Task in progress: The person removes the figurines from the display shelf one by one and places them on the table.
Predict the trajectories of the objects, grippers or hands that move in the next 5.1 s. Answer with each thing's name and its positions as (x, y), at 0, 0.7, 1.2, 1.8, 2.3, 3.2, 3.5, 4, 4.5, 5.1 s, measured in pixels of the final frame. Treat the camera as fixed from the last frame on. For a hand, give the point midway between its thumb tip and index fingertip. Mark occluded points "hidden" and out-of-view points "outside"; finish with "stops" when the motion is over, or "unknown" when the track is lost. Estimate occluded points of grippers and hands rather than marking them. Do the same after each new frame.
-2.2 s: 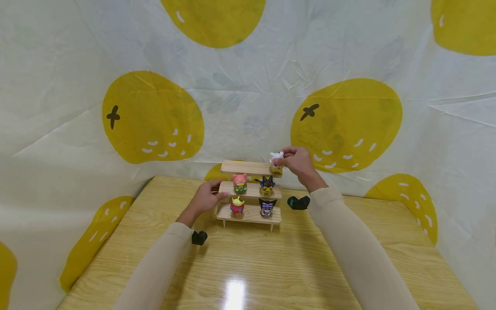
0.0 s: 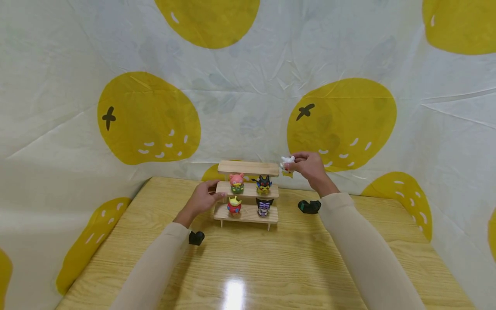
white and yellow figurine: (288, 166) (291, 170) (292, 173) (294, 176) (296, 178) (297, 183) (298, 184) (297, 186) stops
right hand: (292, 161) (296, 165) (297, 168) (299, 171) (301, 175) (301, 181) (301, 181) (301, 183) stops

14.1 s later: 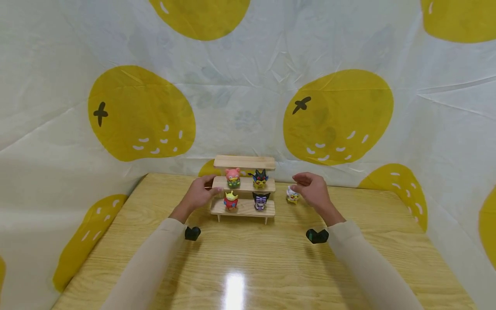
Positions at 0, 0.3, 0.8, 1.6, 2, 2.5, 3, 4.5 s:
right hand: (298, 183) (293, 183) (285, 183) (274, 179) (269, 177) (264, 176) (263, 176) (267, 177)

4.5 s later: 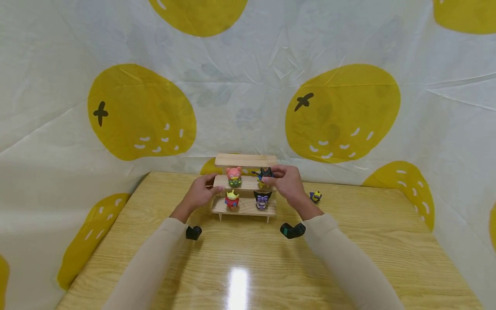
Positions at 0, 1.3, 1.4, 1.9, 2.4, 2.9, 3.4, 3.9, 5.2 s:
black, blue and yellow figurine with tail: (265, 177) (271, 178) (272, 178) (275, 179) (278, 180) (282, 180) (286, 181) (289, 182) (296, 186)
right hand: (269, 176) (277, 176) (277, 177) (280, 177) (284, 177) (288, 178) (292, 178) (294, 180) (302, 185)

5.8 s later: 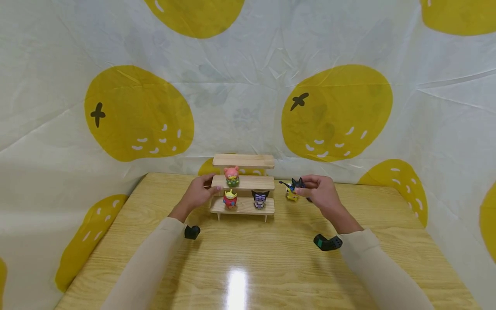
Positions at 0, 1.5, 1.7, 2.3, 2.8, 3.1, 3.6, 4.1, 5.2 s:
black, blue and yellow figurine with tail: (296, 187) (303, 191) (305, 192) (307, 193) (308, 194) (309, 195) (311, 196) (314, 198) (318, 200)
right hand: (302, 185) (308, 190) (310, 190) (313, 192) (315, 193) (316, 194) (317, 195) (320, 196) (325, 199)

